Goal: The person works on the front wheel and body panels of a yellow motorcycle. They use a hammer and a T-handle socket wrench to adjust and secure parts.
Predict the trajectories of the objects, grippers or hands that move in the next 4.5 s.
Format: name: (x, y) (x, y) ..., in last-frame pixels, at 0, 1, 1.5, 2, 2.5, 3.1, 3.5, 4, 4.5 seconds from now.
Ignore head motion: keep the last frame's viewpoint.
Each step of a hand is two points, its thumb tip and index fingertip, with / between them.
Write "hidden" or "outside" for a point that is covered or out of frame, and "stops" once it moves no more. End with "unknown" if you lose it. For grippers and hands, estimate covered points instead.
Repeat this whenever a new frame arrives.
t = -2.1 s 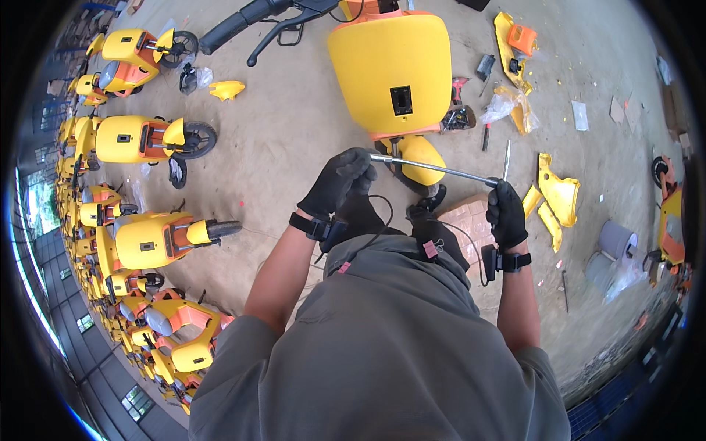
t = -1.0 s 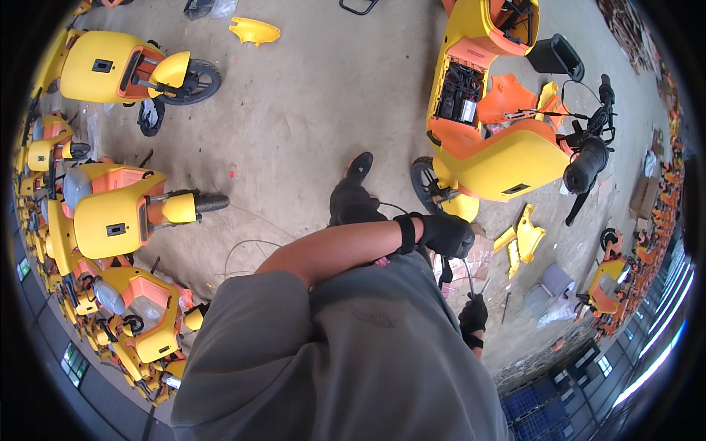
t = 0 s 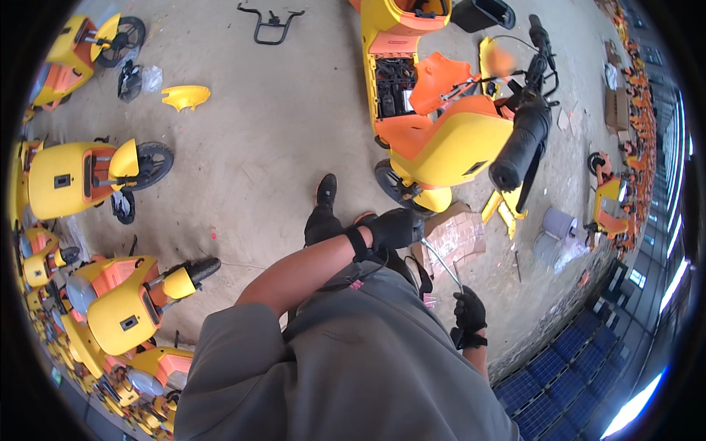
metal T-handle socket wrench: (442, 263) (482, 242) (507, 238) (500, 225) (476, 264) (480, 262) (480, 257) (480, 262) (497, 232)
left hand: (419, 235)/(417, 233) (445, 251)/(443, 247) (498, 264)/(494, 264) (509, 228)/(508, 220) (487, 95)/(466, 75) (479, 83)/(449, 73) (478, 84)/(466, 72) (387, 126)/(355, 85) (498, 144)/(502, 123)
right hand: (464, 293)/(460, 288) (513, 251)/(508, 243) (512, 232)/(503, 229) (501, 238)/(497, 240) (480, 272)/(477, 275) (481, 272)/(479, 275) (480, 270)/(479, 273) (481, 275)/(479, 278) (501, 244)/(498, 247)

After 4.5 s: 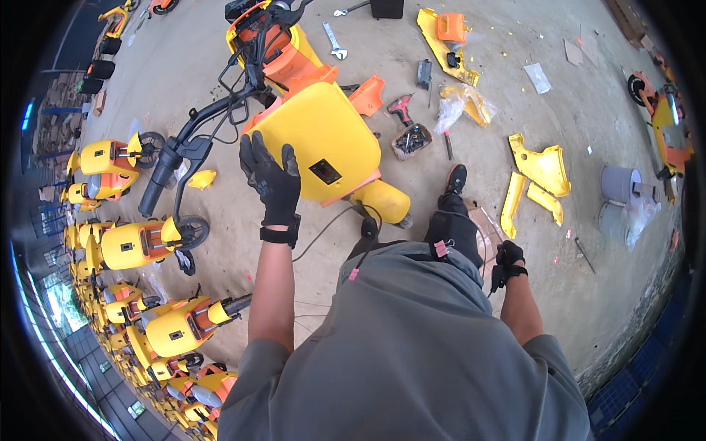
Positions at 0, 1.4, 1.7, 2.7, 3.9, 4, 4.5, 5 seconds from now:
metal T-handle socket wrench: (493, 227) (522, 173) (516, 171) (503, 102) (479, 91) (478, 91) (468, 93) (453, 92)
left hand: (288, 148)/(258, 134) (303, 126)/(276, 117) (304, 124)/(278, 114) (312, 126)/(286, 116) (304, 141)/(279, 126) (306, 144)/(279, 129) (302, 133)/(274, 115) (304, 120)/(286, 95)
right hand: (503, 241)/(499, 246) (533, 188)/(534, 190) (525, 184)/(530, 187) (517, 107)/(521, 105) (499, 94)/(498, 93) (498, 94)/(498, 94) (477, 90)/(478, 92) (464, 91)/(465, 93)

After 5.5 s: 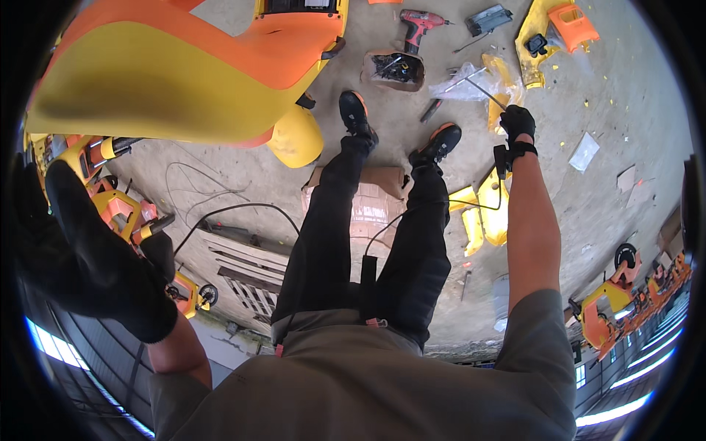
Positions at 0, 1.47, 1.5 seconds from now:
left hand: (80, 179)/(54, 150) (446, 112)/(442, 94) (447, 112)/(443, 94)
right hand: (503, 111)/(502, 113) (429, 31)/(435, 39) (425, 34)/(433, 42)

